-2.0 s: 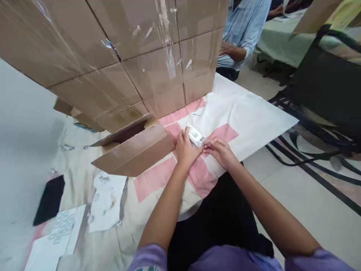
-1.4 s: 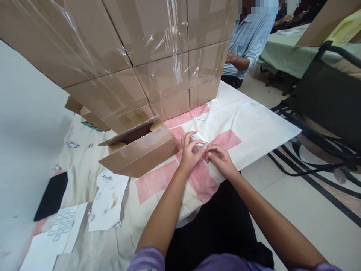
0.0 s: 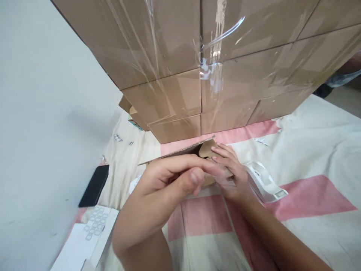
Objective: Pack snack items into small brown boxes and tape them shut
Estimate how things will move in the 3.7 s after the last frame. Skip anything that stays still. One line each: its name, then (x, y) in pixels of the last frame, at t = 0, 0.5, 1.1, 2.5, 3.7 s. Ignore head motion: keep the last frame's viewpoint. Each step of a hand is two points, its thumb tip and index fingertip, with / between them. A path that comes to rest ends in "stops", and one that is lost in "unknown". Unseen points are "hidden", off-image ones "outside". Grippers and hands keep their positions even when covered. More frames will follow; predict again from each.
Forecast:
small brown cardboard box: (195, 160) (192, 172) (191, 174) (187, 166) (186, 166)
strip of clear tape: (221, 176) (209, 179) (194, 171) (167, 158) (167, 158)
left hand: (206, 166)/(223, 174) (218, 182)/(212, 171) (199, 149)/(194, 147) (160, 160)/(163, 149) (166, 157)/(161, 156)
right hand: (213, 174)/(211, 159) (213, 180)/(211, 166) (209, 184)/(207, 163) (206, 181)/(205, 160) (205, 179)/(205, 159)

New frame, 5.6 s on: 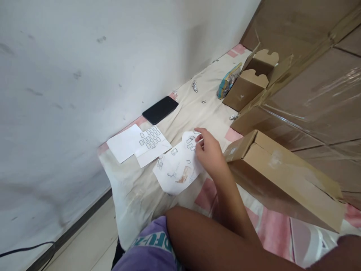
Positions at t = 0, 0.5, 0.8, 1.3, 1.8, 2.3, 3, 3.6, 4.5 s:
crumpled white sticker sheet: (178, 163) (182, 163) (189, 156) (262, 139) (268, 131) (254, 134) (237, 141) (248, 142) (199, 152)
small blue-bordered label sticker: hidden hidden hidden hidden hidden hidden (340, 157) outside outside
right hand: (200, 145)/(193, 131) (210, 147)/(200, 130) (214, 143)/(210, 125) (336, 140)/outside (360, 164)/outside unknown

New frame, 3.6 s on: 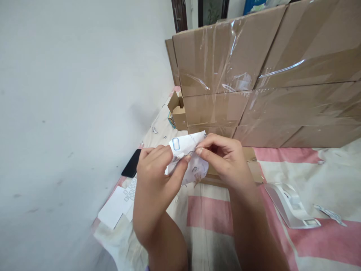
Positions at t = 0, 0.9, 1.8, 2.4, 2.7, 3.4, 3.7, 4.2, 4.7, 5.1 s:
small brown cardboard box: (244, 166) (244, 166) (276, 182) (272, 180) (269, 179) (263, 176) stops
crumpled white sticker sheet: (188, 154) (174, 178) stops
small blue-bordered label sticker: (193, 153) (254, 125) (253, 185) (249, 187) (246, 186) (241, 182) stops
left hand: (186, 155)/(183, 164) (164, 145)/(163, 150) (214, 148)/(208, 146) (212, 148)/(207, 145) (211, 147)/(206, 144) (208, 146)/(202, 143) stops
right hand: (194, 150)/(195, 156) (256, 124)/(253, 133) (255, 184)/(256, 190) (248, 186)/(252, 193) (245, 185)/(252, 192) (240, 180)/(244, 188) (242, 179)/(245, 186) (238, 181)/(244, 186) (239, 179)/(245, 187) (240, 178)/(243, 186)

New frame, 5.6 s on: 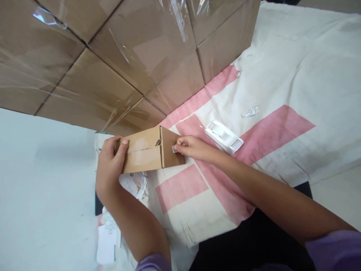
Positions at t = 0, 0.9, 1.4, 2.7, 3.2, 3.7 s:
small brown cardboard box: (149, 149) (151, 148) (149, 149) outside outside outside
small blue-bordered label sticker: (174, 149) (174, 149) (174, 150) outside (336, 12) (298, 1)
right hand: (170, 149)/(180, 151) (172, 144)/(179, 151) (171, 151)/(179, 152) outside (293, 44)/outside (277, 42)/(292, 28)

